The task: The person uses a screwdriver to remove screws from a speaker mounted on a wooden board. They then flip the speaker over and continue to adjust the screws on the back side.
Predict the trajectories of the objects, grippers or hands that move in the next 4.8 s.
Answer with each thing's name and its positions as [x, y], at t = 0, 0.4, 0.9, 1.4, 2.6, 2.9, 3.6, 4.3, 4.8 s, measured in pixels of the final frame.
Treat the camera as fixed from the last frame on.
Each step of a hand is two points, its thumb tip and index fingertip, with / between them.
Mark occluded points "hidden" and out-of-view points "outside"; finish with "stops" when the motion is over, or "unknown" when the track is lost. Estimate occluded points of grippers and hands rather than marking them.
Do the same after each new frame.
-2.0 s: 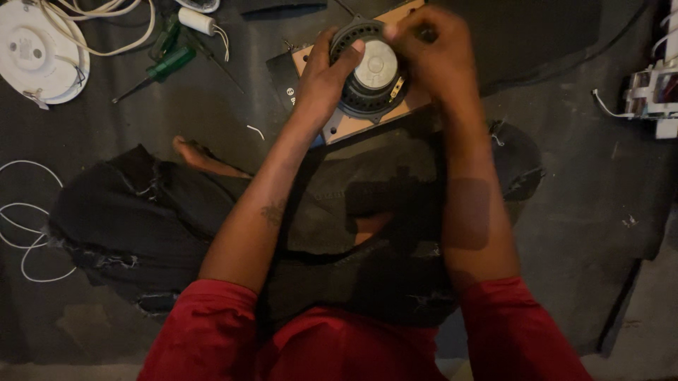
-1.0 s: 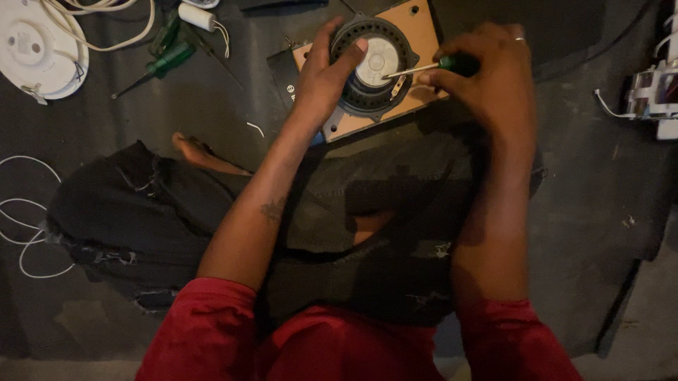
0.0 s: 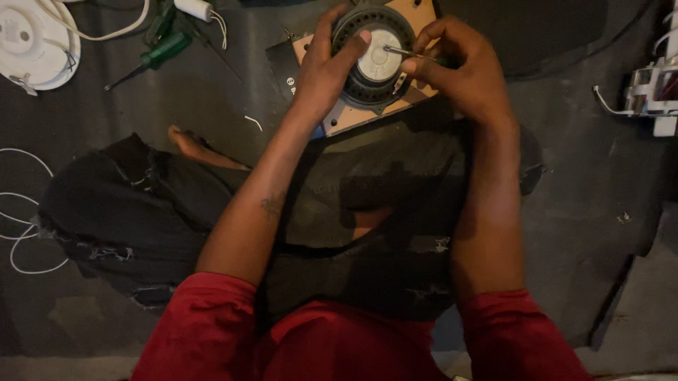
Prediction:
green-handled screwdriver: [426, 57] [453, 52] [439, 41] [434, 45] [435, 34] [448, 29] [490, 17] [461, 27] [454, 25]
left hand: [364, 38]/[344, 9] [363, 37]/[348, 9] [363, 35]/[347, 7] [357, 36]/[348, 6] [356, 36]/[345, 9] [358, 33]/[346, 9] [364, 45]/[349, 17] [373, 53]/[352, 19] [380, 58]/[366, 22]
right hand: [409, 67]/[420, 51] [493, 20]/[429, 37] [436, 15]/[415, 32] [430, 18]/[407, 40] [438, 11]/[412, 18] [459, 3]/[430, 11] [465, 2]/[466, 0] [440, 24]/[440, 6] [436, 28]/[436, 8]

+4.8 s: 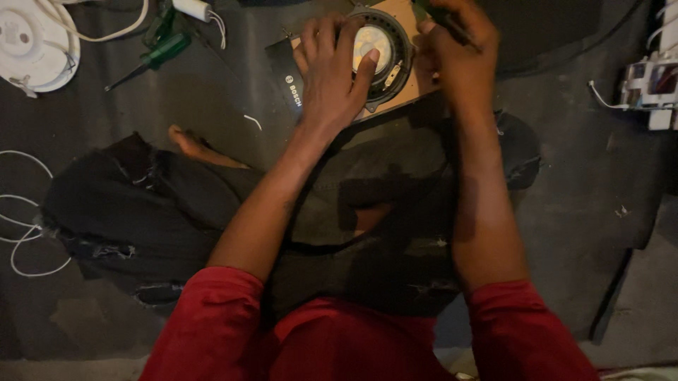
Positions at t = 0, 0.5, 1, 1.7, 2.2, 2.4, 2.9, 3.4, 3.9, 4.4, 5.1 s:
round speaker driver: [371, 55] [372, 56] [371, 54] [369, 57] [368, 57] [367, 57] [370, 57] [371, 56] [366, 55] [366, 53] [353, 46]
green-handled screwdriver: [447, 21] [397, 41] [395, 37] [429, 12] [406, 33] [404, 32] [432, 19] [408, 34] [459, 62] [437, 37] [432, 42]
left hand: [374, 55]/[359, 20] [382, 60]/[365, 13] [382, 60]/[365, 13] [381, 74]/[370, 21] [380, 76]/[370, 24] [380, 74]/[370, 20] [381, 74]/[367, 17] [384, 72]/[371, 16] [374, 83]/[367, 23] [377, 83]/[368, 23] [370, 67]/[347, 16]
right hand: [429, 25]/[429, 5] [393, 50]/[383, 25] [396, 46]/[384, 19] [436, 13]/[432, 5] [407, 26]/[407, 19] [402, 31]/[400, 25] [427, 12]/[424, 10] [405, 31]/[404, 28] [485, 1]/[485, 7] [428, 38]/outside [417, 43]/[425, 17]

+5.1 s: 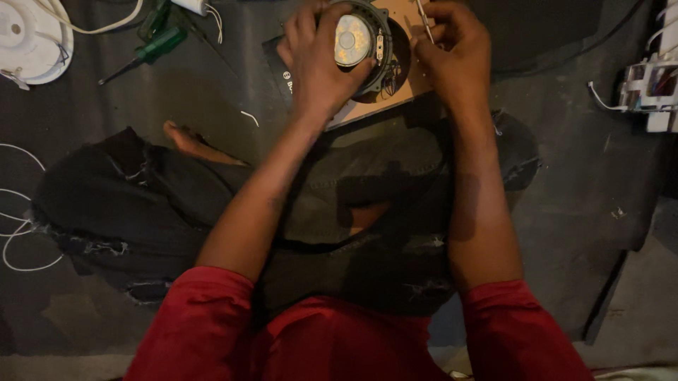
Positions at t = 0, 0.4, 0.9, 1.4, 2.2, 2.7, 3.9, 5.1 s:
round speaker driver: [352, 43] [357, 44] [355, 45] [358, 44] [358, 46] [358, 45] [374, 41] [372, 45]
green-handled screwdriver: [431, 40] [404, 52] [396, 53] [409, 45] [429, 32] [431, 48] hidden [430, 30]
left hand: [369, 65]/[346, 12] [380, 66]/[347, 9] [376, 70]/[345, 9] [380, 69]/[349, 9] [378, 69]/[347, 8] [372, 63]/[348, 9] [382, 81]/[394, 61] [352, 42]/[330, 13]
right hand: [416, 41]/[424, 14] [396, 55]/[399, 54] [397, 51]/[402, 30] [388, 63]/[393, 32] [389, 67]/[392, 30] [420, 34]/[423, 13] [419, 11]/[407, 31] [405, 43]/[420, 16]

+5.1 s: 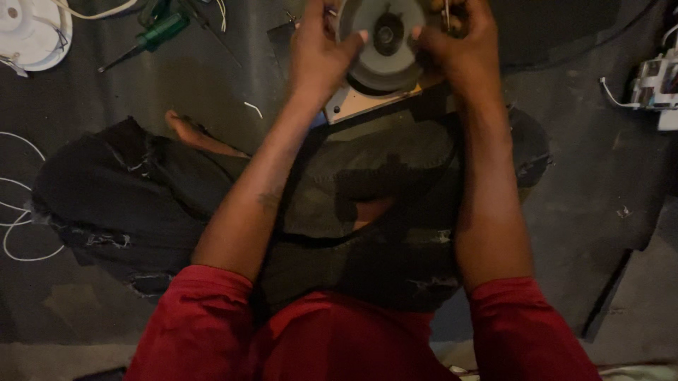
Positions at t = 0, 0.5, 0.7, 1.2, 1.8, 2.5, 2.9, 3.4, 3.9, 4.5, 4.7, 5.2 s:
round speaker driver: [386, 37] [385, 46] [385, 47] [382, 53] [385, 37] [386, 44] [384, 41] [382, 39] [383, 48] stops
green-handled screwdriver: [447, 21] [435, 28] [434, 30] [428, 35] [424, 26] [423, 33] [419, 35] [429, 26] [455, 18] [433, 33] [437, 30] [434, 24]
left hand: [365, 33]/[343, 1] [375, 36]/outside [374, 35]/outside [372, 29]/outside [375, 34]/[337, 3] [377, 40]/[337, 10] [372, 28]/[336, 9] [349, 36]/[335, 9] [340, 33]/[342, 11] [343, 90]/[343, 30] [337, 78]/[342, 32] [332, 66]/[339, 44]
right hand: [421, 35]/[438, 6] [401, 35]/[428, 6] [400, 29]/[435, 6] [399, 35]/[433, 17] [401, 28]/[439, 7] [399, 33]/[440, 11] [393, 48]/[438, 9] [418, 32]/outside [442, 21]/outside [424, 44]/[437, 9] [424, 40]/[437, 7] [424, 44]/[427, 9]

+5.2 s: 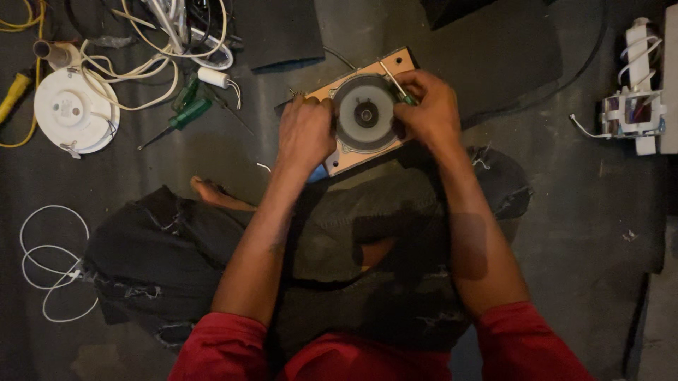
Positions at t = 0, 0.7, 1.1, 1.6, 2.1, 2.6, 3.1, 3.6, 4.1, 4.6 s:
left hand: [324, 131]/[328, 114] [327, 133]/[331, 115] [331, 137]/[331, 113] [325, 133]/[327, 114] [334, 134]/[323, 95] [335, 131]/[322, 95] [338, 128]/[328, 95] [335, 130]/[321, 114] [324, 116]/[320, 115] [331, 115]/[324, 114]
right hand: [397, 107]/[395, 82] [393, 108]/[391, 77] [396, 111]/[392, 83] [397, 112]/[393, 88] [400, 99]/[394, 80] [394, 97]/[392, 83] [396, 95]/[394, 84] [394, 99]/[403, 86] [402, 97]/[404, 89] [405, 97]/[407, 90]

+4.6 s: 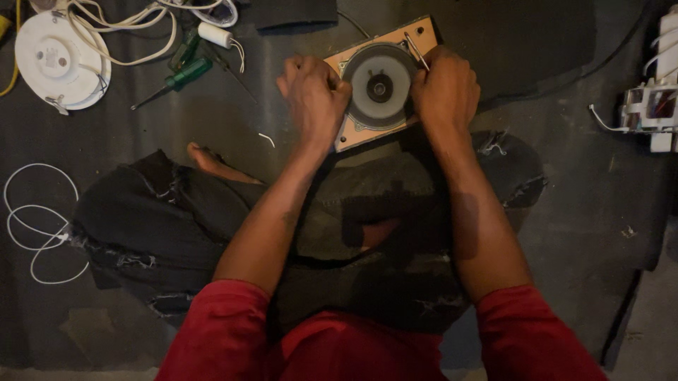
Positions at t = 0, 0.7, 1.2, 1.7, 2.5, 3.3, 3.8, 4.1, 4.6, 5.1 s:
round speaker driver: [379, 86] [379, 86] [379, 86] [377, 85] [377, 81] [374, 80] [367, 71] stops
green-handled screwdriver: [426, 67] [428, 62] [429, 64] [427, 64] [416, 67] [407, 64] [394, 37] [384, 21] [383, 26] [380, 30]
left hand: [342, 85]/[335, 84] [343, 91]/[334, 92] [343, 88]/[334, 90] [343, 87]/[333, 89] [342, 85]/[335, 75] [375, 96]/[377, 67] [320, 69]/[323, 42] [311, 64]/[316, 48] [307, 73]/[311, 69] [269, 66]/[279, 63]
right hand: [424, 71]/[427, 63] [422, 70]/[425, 63] [422, 68]/[425, 63] [421, 72]/[425, 62] [408, 69]/[414, 58] [404, 64]/[406, 55] [392, 43]/[396, 35] [381, 26]/[384, 19] [379, 28]/[382, 26] [376, 36]/[375, 26]

